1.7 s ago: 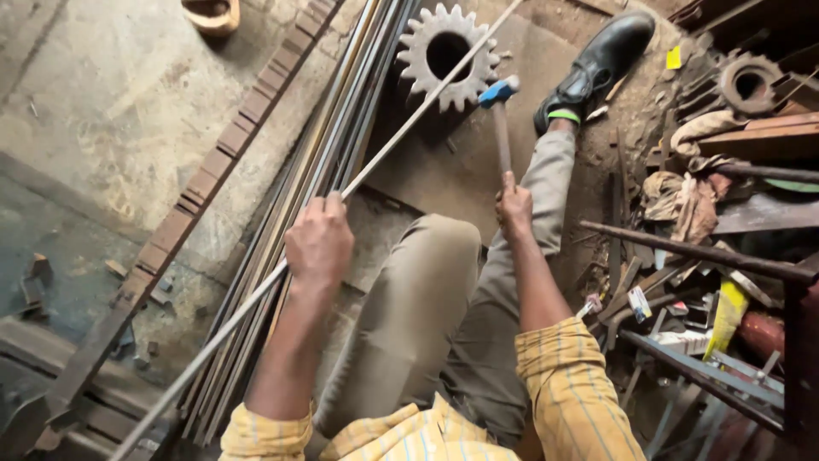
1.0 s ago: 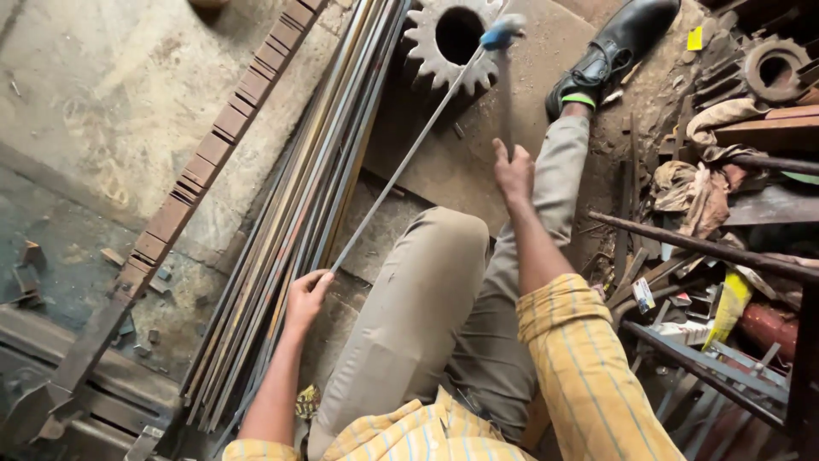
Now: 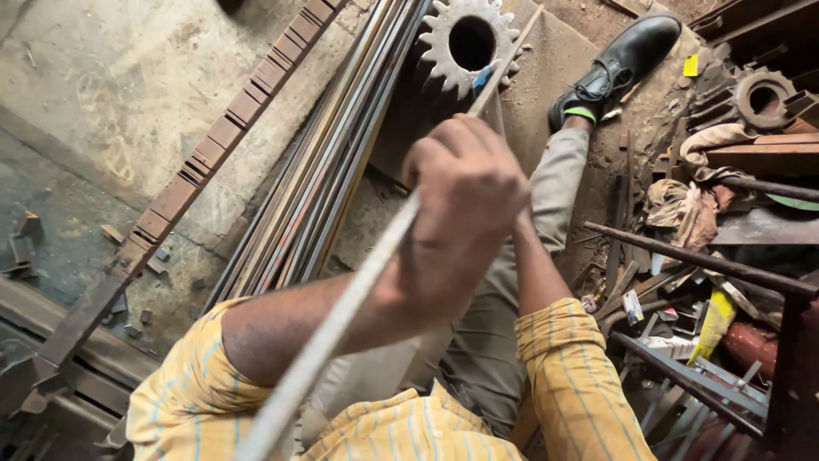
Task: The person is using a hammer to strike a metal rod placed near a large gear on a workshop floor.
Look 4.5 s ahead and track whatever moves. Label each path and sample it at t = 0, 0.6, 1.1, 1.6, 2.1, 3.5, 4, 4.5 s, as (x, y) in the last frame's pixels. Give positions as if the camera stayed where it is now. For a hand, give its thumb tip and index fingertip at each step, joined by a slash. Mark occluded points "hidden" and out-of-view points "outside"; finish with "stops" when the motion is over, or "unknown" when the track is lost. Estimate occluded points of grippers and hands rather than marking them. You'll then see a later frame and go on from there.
blue-headed hammer: (489, 95) (562, 94) (542, 74) (541, 75) (654, 50) (768, 48) (536, 109) (493, 173)
long thin metal rod: (412, 207) (390, 191) (396, 196) (395, 207) (401, 199) (404, 197) (402, 203) (449, 108)
left hand: (438, 155)/(433, 132) (330, 272)/(331, 259) (309, 311)/(310, 294) (293, 343)/(294, 327) (313, 321)/(310, 324) (309, 330)/(301, 345) (312, 334)/(308, 348) (413, 174)/(411, 159)
right hand: (492, 177)/(500, 180) (549, 158)/(534, 182) (533, 129)/(525, 155) (538, 128)/(534, 153) (615, 86)/(588, 103) (704, 72)/(664, 92) (529, 155)/(525, 178) (505, 207)/(519, 210)

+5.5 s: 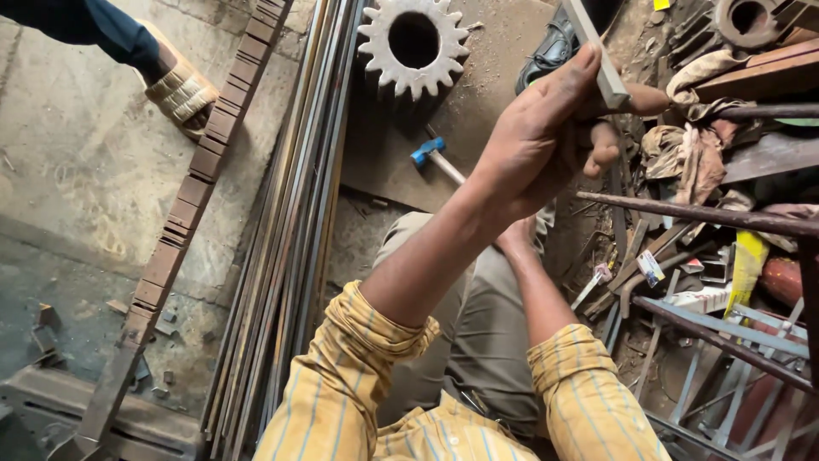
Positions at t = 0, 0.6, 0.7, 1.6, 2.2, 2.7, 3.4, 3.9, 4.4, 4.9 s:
blue-headed hammer: (448, 168) (458, 181) (452, 177) (494, 92) (473, 113) (484, 168) (457, 257) (486, 161) (496, 146) (488, 138)
long thin metal rod: (586, 32) (436, 101) (414, 104) (399, 129) (395, 108) (407, 95) (406, 92) (418, 64) (451, 24) (445, 24)
left hand: (570, 56)/(609, 83) (418, 147)/(432, 166) (394, 173)/(402, 192) (341, 269)/(340, 277) (335, 267)/(336, 272) (330, 279)/(334, 283) (334, 274)/(329, 276) (328, 269)/(315, 274) (341, 261)/(330, 259) (341, 251)/(335, 249)
right hand: (479, 208)/(499, 190) (474, 206)/(494, 212) (472, 206)/(491, 212) (489, 169)/(482, 180) (474, 164)/(480, 165) (474, 217)/(473, 194) (736, 117)/(730, 85) (582, 93)/(581, 81) (505, 133)/(502, 130) (451, 209)/(453, 187)

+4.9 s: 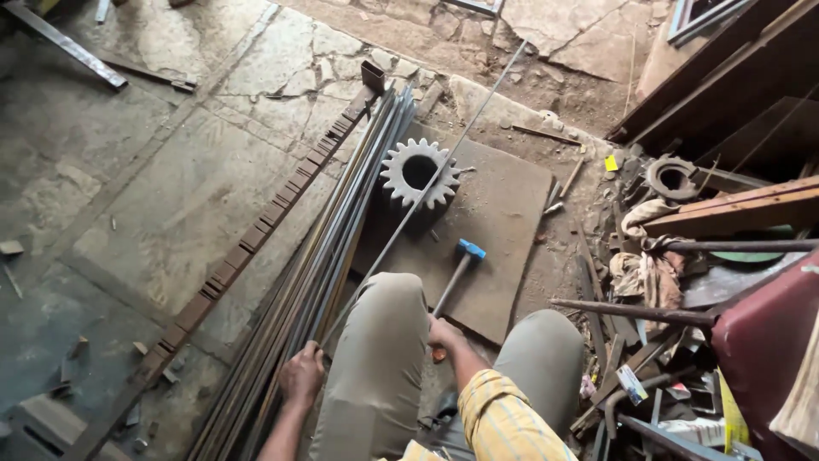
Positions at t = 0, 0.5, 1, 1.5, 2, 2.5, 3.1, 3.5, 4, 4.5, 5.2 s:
blue-headed hammer: (457, 275) (468, 276) (482, 246) (481, 245) (481, 241) (490, 242) (493, 249) (493, 251) (484, 262) (489, 272) (640, 339)
long thin metal rod: (422, 195) (431, 201) (437, 187) (437, 189) (437, 172) (447, 140) (445, 161) (444, 162) (450, 155) (466, 154) (495, 126)
left hand: (319, 350)/(314, 348) (313, 352)/(314, 351) (333, 335)/(334, 343) (319, 349)/(325, 341) (349, 336)/(344, 338) (385, 275)/(380, 271) (408, 302)/(409, 265) (394, 306)/(408, 264) (418, 269)/(411, 259) (459, 215)/(461, 223) (499, 146)/(516, 155)
right hand: (422, 331)/(427, 312) (424, 298)/(437, 300) (480, 250)/(485, 246) (490, 235)/(483, 232) (490, 233)/(486, 232) (491, 248)/(491, 243) (495, 252)/(495, 249) (495, 255)/(495, 251) (485, 286)/(486, 279) (494, 292)/(480, 300) (585, 313)/(568, 287)

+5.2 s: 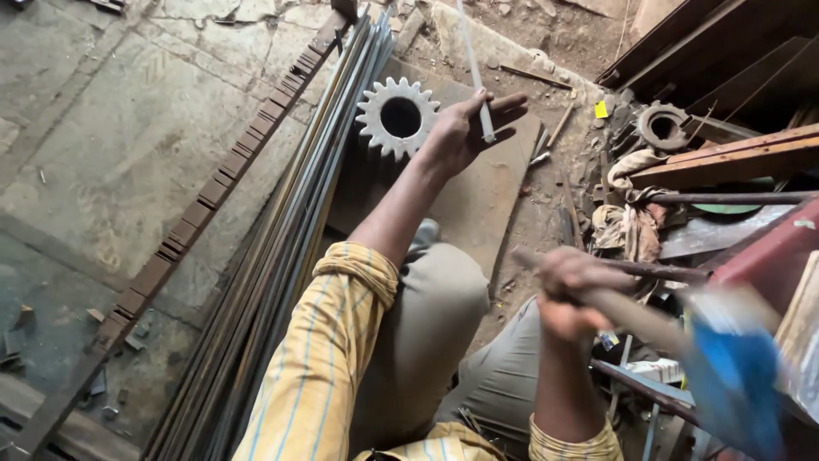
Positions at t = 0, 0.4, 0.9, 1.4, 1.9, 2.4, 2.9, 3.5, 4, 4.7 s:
blue-headed hammer: (640, 320) (535, 232) (501, 213) (464, 244) (462, 226) (461, 222) (463, 223) (458, 219) (449, 92) (440, 67)
long thin metal rod: (472, 61) (470, 57) (458, 62) (448, 68) (472, 39) (475, 45) (441, 87) (404, 132) (409, 135) (417, 135)
left hand: (477, 88)/(498, 98) (476, 89)/(508, 89) (475, 96)/(509, 95) (456, 122)/(469, 125) (470, 51)/(507, 44) (468, 51)/(488, 65) (442, 118)/(456, 134) (382, 220)/(388, 227) (390, 190)/(392, 204) (403, 170)/(377, 184)
right hand: (578, 291)/(558, 259) (517, 242)/(522, 236) (491, 233)/(489, 244) (464, 274)/(456, 275) (456, 273)/(449, 276) (491, 304)/(481, 308) (502, 310)/(492, 314) (478, 269)/(470, 276) (489, 175)/(477, 189) (470, 139)/(462, 152)

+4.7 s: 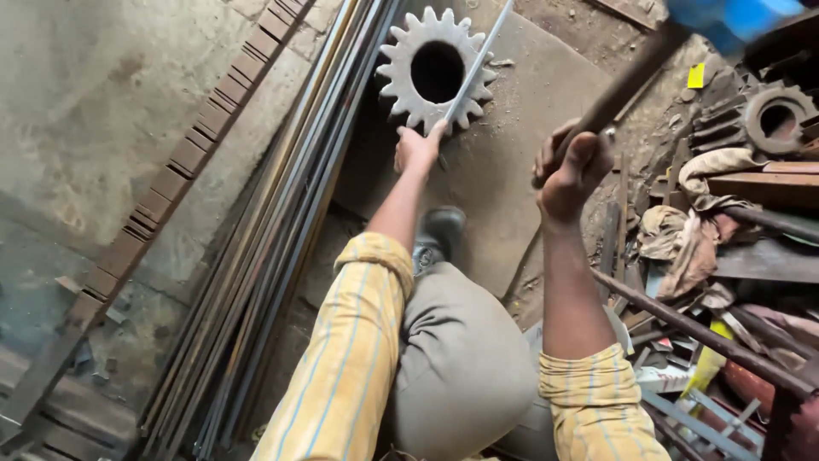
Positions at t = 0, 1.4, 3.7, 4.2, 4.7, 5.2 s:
blue-headed hammer: (630, 83) (492, 276) (485, 285) (485, 285) (485, 285) (507, 251)
long thin metal rod: (475, 67) (504, 48) (456, 87) (458, 84) (467, 82) (497, 135)
left hand: (447, 119)/(409, 128) (371, 185)/(371, 197) (350, 244)/(342, 226) (351, 246)/(351, 231) (349, 238)/(357, 224) (436, 260)/(439, 263)
right hand: (574, 127)/(552, 138) (500, 262)/(497, 263) unknown

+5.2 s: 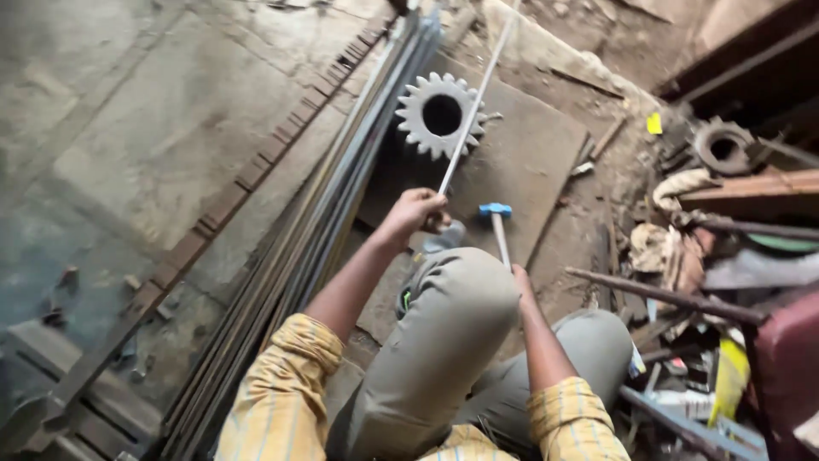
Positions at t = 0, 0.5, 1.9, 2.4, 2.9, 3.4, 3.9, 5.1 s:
blue-headed hammer: (499, 236) (502, 252) (494, 239) (495, 234) (498, 216) (518, 97) (487, 157) (494, 206)
long thin metal rod: (476, 105) (579, 83) (459, 100) (465, 102) (433, 148) (425, 175) (433, 166) (591, 86)
left hand: (441, 195)/(443, 203) (575, 102)/(596, 114) (456, 117)/(450, 141) (458, 112)/(459, 140) (385, 245)/(386, 257) (366, 289)/(364, 294) (378, 281)/(375, 291) (589, 107)/(618, 124)
right hand: (504, 270)/(499, 271) (500, 282)/(505, 290) (511, 272)/(501, 285) (508, 260)/(495, 275) (508, 251)/(496, 268) (506, 154)/(501, 161) (497, 198)/(497, 212) (506, 257)/(504, 265)

